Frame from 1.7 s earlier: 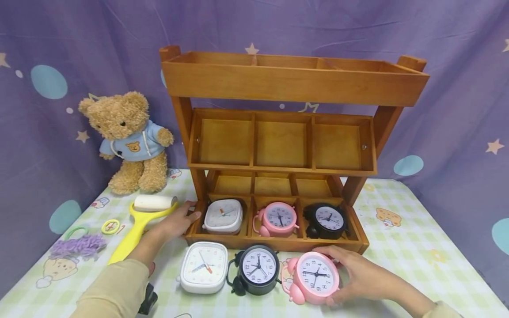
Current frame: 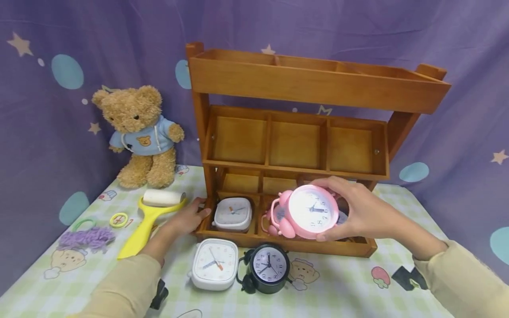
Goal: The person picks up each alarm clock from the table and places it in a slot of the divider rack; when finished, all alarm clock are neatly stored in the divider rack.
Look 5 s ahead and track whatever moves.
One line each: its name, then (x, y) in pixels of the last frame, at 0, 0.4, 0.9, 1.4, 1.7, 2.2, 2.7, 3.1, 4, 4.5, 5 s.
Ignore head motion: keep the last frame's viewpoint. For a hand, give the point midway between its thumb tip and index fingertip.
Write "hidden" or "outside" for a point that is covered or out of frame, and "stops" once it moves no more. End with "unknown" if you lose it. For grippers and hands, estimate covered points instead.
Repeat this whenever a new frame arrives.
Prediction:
pink twin-bell alarm clock: (308, 213) (281, 179) (256, 146) (241, 139) (239, 139) (240, 140) stops
right hand: (307, 212) (279, 179) (253, 148) (234, 142) (234, 142) (236, 136) (243, 139) (259, 146) (287, 185) (289, 219) (283, 246)

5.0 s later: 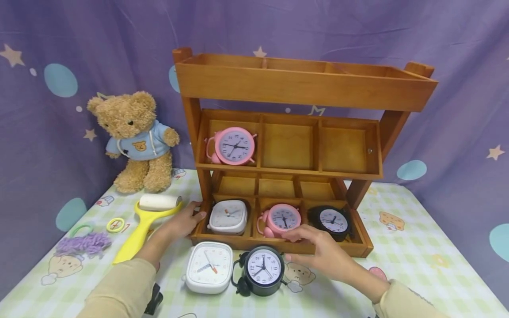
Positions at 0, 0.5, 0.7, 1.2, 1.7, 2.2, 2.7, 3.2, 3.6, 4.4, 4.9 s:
black twin-bell alarm clock: (262, 270) (262, 270) (261, 270) (261, 270) (265, 271) (273, 271) (290, 241) (303, 196) (301, 164) (293, 147) (293, 150)
right hand: (277, 247) (272, 261) (267, 266) (260, 268) (263, 268) (273, 269) (289, 241) (304, 197) (303, 167) (293, 146) (287, 144)

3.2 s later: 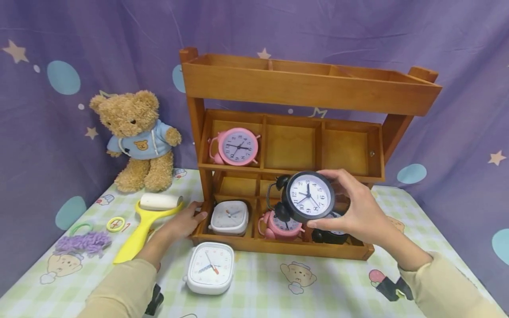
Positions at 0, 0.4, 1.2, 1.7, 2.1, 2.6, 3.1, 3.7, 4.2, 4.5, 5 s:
black twin-bell alarm clock: (306, 197) (305, 165) (296, 148) stops
right hand: (307, 199) (307, 168) (296, 148) (291, 146) (295, 146) (295, 162) (274, 200) (242, 237) (229, 259) (222, 263) (216, 266)

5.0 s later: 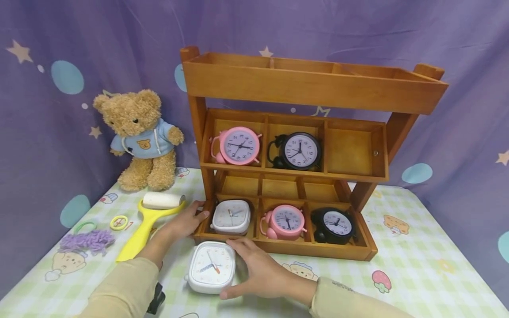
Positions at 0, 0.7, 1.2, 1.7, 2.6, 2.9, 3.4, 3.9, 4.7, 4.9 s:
white square alarm clock: (212, 266) (210, 272) (209, 273) (208, 274) (242, 261) (257, 256) (296, 232) (333, 210) (365, 167) (362, 158)
right hand: (217, 265) (212, 272) (206, 271) (204, 272) (236, 261) (251, 254) (288, 233) (324, 211) (360, 168) (357, 161)

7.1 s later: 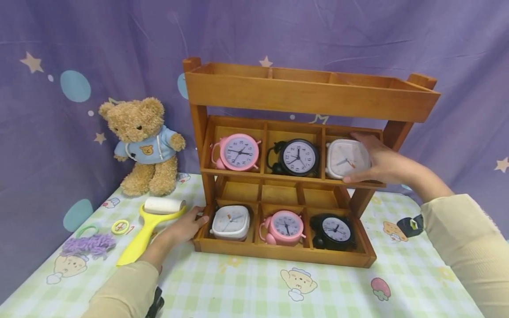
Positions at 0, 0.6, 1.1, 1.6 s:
right hand: (342, 155) (341, 156) (345, 159) (361, 167)

